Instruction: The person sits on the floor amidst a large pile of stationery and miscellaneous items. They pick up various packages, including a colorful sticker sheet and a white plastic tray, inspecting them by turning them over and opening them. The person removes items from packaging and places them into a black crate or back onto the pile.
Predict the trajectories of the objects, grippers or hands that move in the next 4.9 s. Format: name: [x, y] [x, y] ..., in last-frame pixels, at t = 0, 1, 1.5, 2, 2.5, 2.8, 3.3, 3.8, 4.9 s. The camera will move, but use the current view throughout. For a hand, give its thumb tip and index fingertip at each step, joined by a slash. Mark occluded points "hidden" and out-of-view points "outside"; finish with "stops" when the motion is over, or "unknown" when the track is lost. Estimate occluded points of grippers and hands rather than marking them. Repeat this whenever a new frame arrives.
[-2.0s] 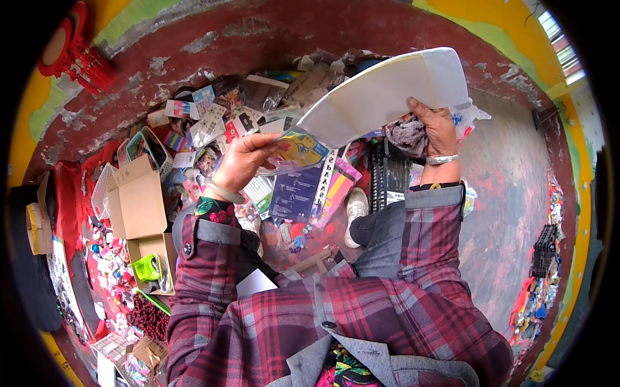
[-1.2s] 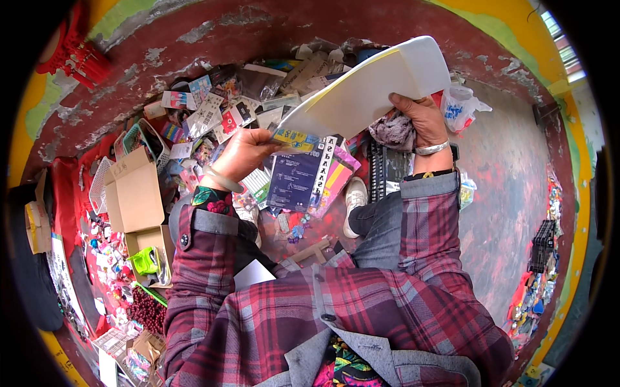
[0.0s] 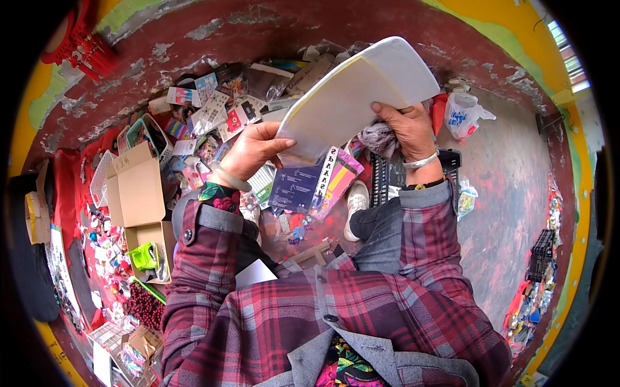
white sheets with yellow edge: [355, 97] [352, 107] [348, 115] [350, 116] [347, 125] [344, 112] [340, 112] [337, 118] [327, 119]
blue and yellow printed plastic sleeve: [295, 158] [286, 167] [286, 168] [288, 157] [294, 181] [291, 184] [290, 183] [282, 181] [279, 174]
crumpled gray-purple rag: [380, 139] [379, 140] [378, 140] [376, 140] [374, 142] [375, 144] [373, 143] [370, 148] [370, 151]
left hand: [293, 141]/[298, 134] [280, 120]/[297, 122] [281, 122]/[295, 125] [286, 128]/[295, 126] [289, 131]/[298, 135] [286, 127]/[296, 130] [289, 127]/[296, 129] [289, 130]/[297, 132] [300, 142]/[303, 138]
right hand: [375, 105]/[375, 87] [375, 111]/[376, 92] [375, 115]/[370, 106] [373, 113]/[366, 108] [370, 118]/[362, 115] [368, 118]/[367, 99] [365, 117]/[365, 95] [359, 123]/[358, 100] [356, 135]/[349, 110]

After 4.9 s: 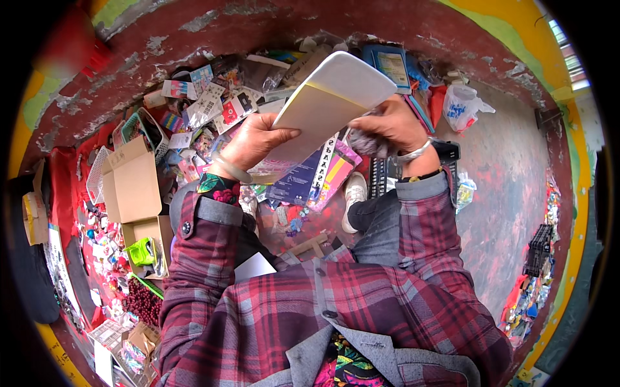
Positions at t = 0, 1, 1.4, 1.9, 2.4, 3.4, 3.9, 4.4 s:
white sheets with yellow edge: [325, 108] [322, 114] [310, 127] [307, 131] [310, 149] [320, 135] [282, 125] [279, 114]
blue and yellow printed plastic sleeve: [276, 164] [278, 167] [278, 166] [275, 170] [221, 154] [298, 48] [228, 73] [214, 73]
crumpled gray-purple rag: [369, 141] [372, 139] [364, 145] [354, 144] [360, 144] [371, 144] [356, 155] [324, 167]
left hand: [297, 132]/[301, 128] [299, 134]/[304, 129] [300, 132]/[304, 126] [304, 135]/[306, 130] [295, 151]/[295, 147] [252, 105]/[250, 76] [232, 91]/[242, 81] [239, 91]/[238, 75]
right hand: [355, 125]/[348, 100] [359, 116]/[353, 106] [341, 128]/[339, 119] [342, 130]/[337, 115] [335, 158]/[326, 128] [348, 117]/[340, 115] [334, 124]/[315, 122] [310, 128]/[305, 142]

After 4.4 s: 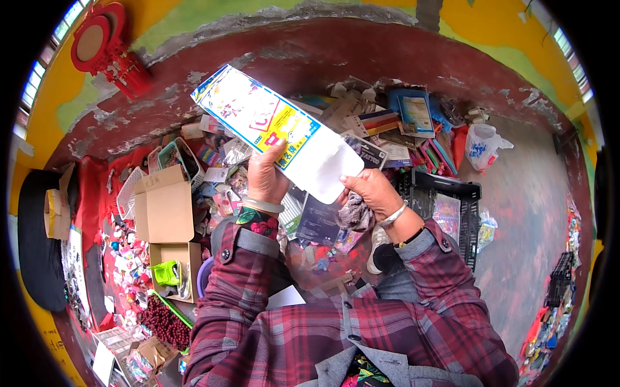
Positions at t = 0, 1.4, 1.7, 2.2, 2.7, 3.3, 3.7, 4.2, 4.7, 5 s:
white sheets with yellow edge: [317, 163] [312, 175] [317, 177] [316, 189] [341, 190] [348, 188] [351, 179] [351, 184] stops
blue and yellow printed plastic sleeve: [260, 121] [272, 117] [281, 112] [295, 113] [387, 124] [397, 120] [417, 127] [418, 131] [412, 120] [411, 122]
crumpled gray-purple rag: [355, 212] [365, 205] [354, 213] [378, 209] [404, 170] [407, 174] [434, 169] [438, 172] [409, 180] [412, 180]
left hand: [282, 140]/[280, 124] [288, 150]/[290, 130] [298, 148]/[301, 133] [302, 153]/[307, 141] [328, 176]/[336, 176] [330, 173]/[337, 173] [327, 172]/[334, 168] [329, 175]/[336, 175] [331, 176]/[338, 171] [332, 175]/[340, 165]
right hand: [343, 176]/[338, 189] [349, 178]/[335, 163] [338, 186]/[327, 177] [352, 186]/[340, 176] [401, 131]/[393, 125] [398, 139]/[393, 123] [462, 144]/[433, 120] [464, 137]/[440, 113] [404, 145]/[403, 121] [404, 146]/[404, 120]

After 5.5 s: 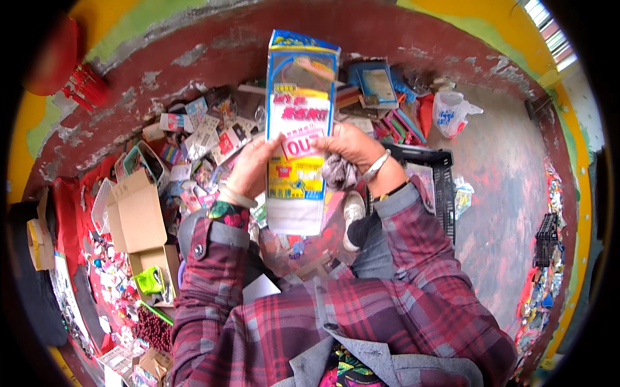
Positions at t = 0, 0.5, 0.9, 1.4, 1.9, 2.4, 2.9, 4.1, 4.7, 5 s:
white sheets with yellow edge: [294, 208] [318, 257] [331, 286] [302, 214] [295, 192] [301, 199] [301, 211] [303, 215] [293, 204] [297, 205]
blue and yellow printed plastic sleeve: [300, 124] [301, 166] [328, 195] [261, 147] [235, 144] [251, 141] [255, 144] [261, 147] [261, 154] [266, 161]
crumpled gray-purple rag: [339, 172] [360, 208] [378, 251] [357, 222] [352, 211] [338, 210] [335, 218] [335, 222] stops
left hand: [277, 137]/[290, 137] [283, 167]/[300, 165] [310, 206]/[324, 209] [257, 163]/[270, 159] [237, 160]/[246, 151] [253, 161]/[263, 153] [254, 160]/[264, 150] [274, 172]/[275, 159] [260, 161]/[266, 149] [275, 169]/[278, 158]
right hand: [314, 144]/[304, 140] [331, 179]/[322, 184] [354, 220]/[344, 220] [331, 204]/[319, 194] [330, 186]/[319, 170] [316, 189]/[311, 182] [318, 191]/[312, 192] [316, 198]/[308, 190] [317, 205]/[308, 199] [319, 200]/[311, 193]

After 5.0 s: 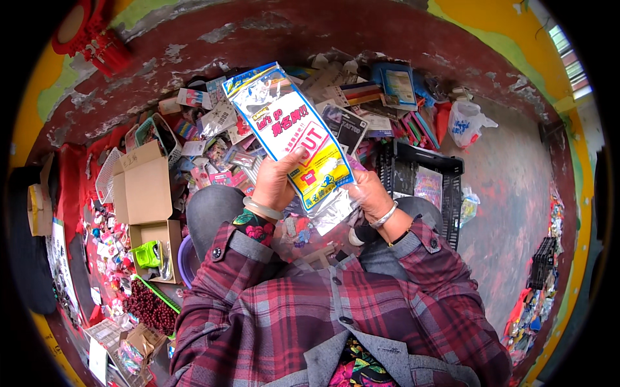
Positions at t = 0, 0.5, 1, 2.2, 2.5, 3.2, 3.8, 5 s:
white sheets with yellow edge: [318, 189] [325, 200] [320, 180] [333, 158] [330, 162] [328, 156] [314, 159] [315, 159]
blue and yellow printed plastic sleeve: [293, 141] [285, 135] [290, 135] [291, 145] [295, 151] [296, 153] [288, 159] [290, 160]
crumpled gray-purple rag: [353, 215] [357, 213] [352, 208] [361, 202] [356, 209] [398, 172] [387, 170] [383, 168]
left hand: [302, 150]/[305, 140] [290, 143]/[295, 133] [312, 159]/[311, 140] [313, 155]/[315, 162] [333, 175]/[322, 177] [325, 174]/[321, 171] [324, 174]/[320, 173] [322, 175]/[317, 177]
right hand: [339, 186]/[331, 179] [340, 189]/[334, 186] [341, 183]/[336, 183] [350, 169]/[344, 166] [341, 177]/[335, 173] [349, 171]/[355, 152] [345, 177]/[340, 161] [346, 177]/[337, 163]

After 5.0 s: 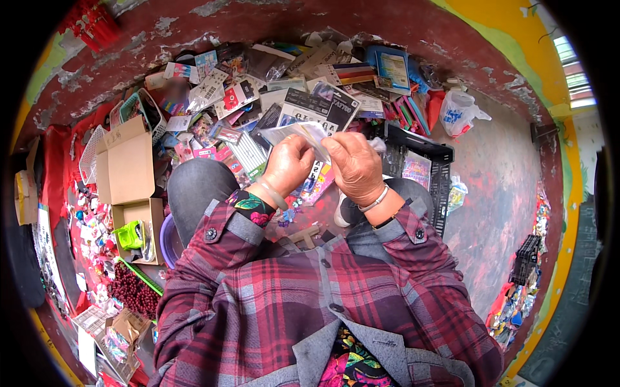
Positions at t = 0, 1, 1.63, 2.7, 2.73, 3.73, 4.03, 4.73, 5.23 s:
white sheets with yellow edge: [304, 134] [302, 135] [318, 138] [296, 135] [298, 133] [329, 151] [333, 155] stops
blue and yellow printed plastic sleeve: [278, 134] [281, 129] [282, 114] [255, 129] [257, 125] [243, 145] [245, 155] [249, 155] [250, 161]
crumpled gray-purple rag: [377, 145] [376, 149] [354, 188] [347, 183] [346, 183] hidden hidden hidden hidden
left hand: [310, 150]/[305, 152] [312, 151]/[309, 151] [318, 158]/[314, 158] [324, 167]/[327, 162] [324, 166]/[326, 161] [306, 159]/[310, 140] [309, 158]/[312, 153] [314, 167]/[314, 161] [320, 163]/[322, 157]
right hand: [337, 153]/[328, 137] [333, 155]/[331, 148] [332, 160]/[336, 157] [334, 153]/[342, 128] [335, 153]/[342, 128] [345, 162]/[337, 150] [348, 160]/[343, 151] [338, 167]/[334, 164] [345, 161]/[340, 154]

